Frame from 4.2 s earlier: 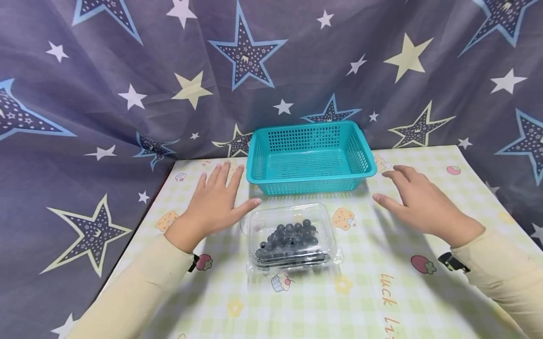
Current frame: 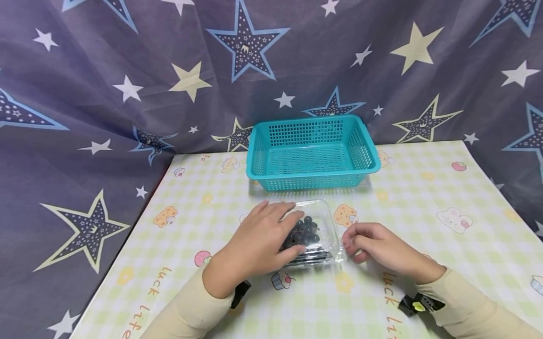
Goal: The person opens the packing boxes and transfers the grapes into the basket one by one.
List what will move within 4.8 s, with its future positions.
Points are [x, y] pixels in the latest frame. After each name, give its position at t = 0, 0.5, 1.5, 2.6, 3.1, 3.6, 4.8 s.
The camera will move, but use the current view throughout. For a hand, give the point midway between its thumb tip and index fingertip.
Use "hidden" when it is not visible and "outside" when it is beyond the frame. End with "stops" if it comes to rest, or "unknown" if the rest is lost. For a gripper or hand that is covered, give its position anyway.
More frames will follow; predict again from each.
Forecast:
left hand: [296, 229] [302, 235] [307, 251] [305, 249] stops
right hand: [340, 242] [339, 247] [338, 255] stops

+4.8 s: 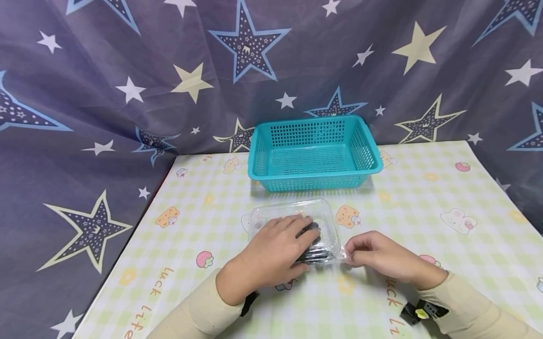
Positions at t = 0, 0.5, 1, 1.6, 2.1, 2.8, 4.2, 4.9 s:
left hand: [307, 246] [302, 241] [295, 241] [290, 244] [284, 244] [279, 244] [271, 242] [271, 243]

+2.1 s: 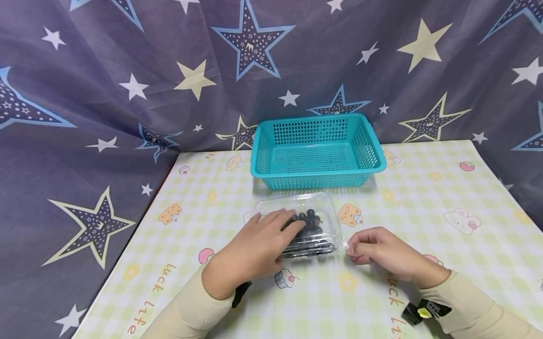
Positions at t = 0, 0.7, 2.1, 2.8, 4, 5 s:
left hand: [286, 242] [281, 242] [273, 240] [273, 241] [276, 234] [278, 231]

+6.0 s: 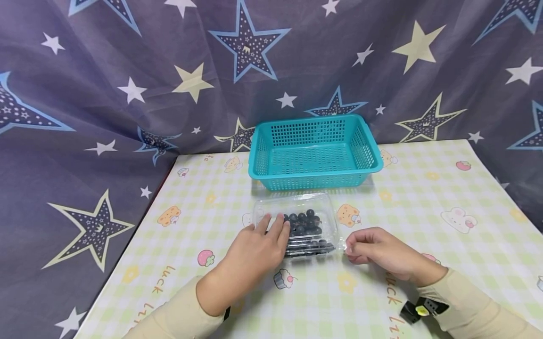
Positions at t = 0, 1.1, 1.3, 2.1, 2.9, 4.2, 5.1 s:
left hand: [276, 228] [273, 228] [272, 226] [263, 218] [257, 201] [259, 177] [251, 176]

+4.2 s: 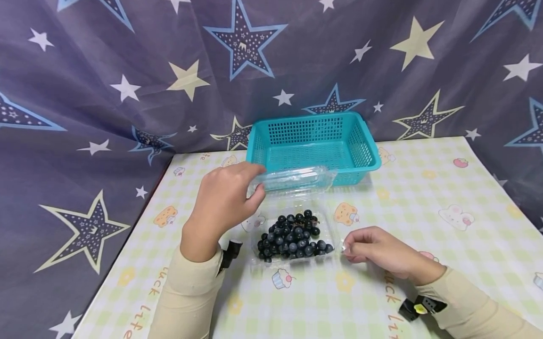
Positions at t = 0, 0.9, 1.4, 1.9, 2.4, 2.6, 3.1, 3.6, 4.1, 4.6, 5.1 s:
left hand: [256, 177] [248, 176] [244, 171] [240, 169] stops
right hand: [340, 252] [341, 250] [339, 247] [335, 228] [328, 221] [323, 218] [315, 213] [313, 216] [310, 219] stops

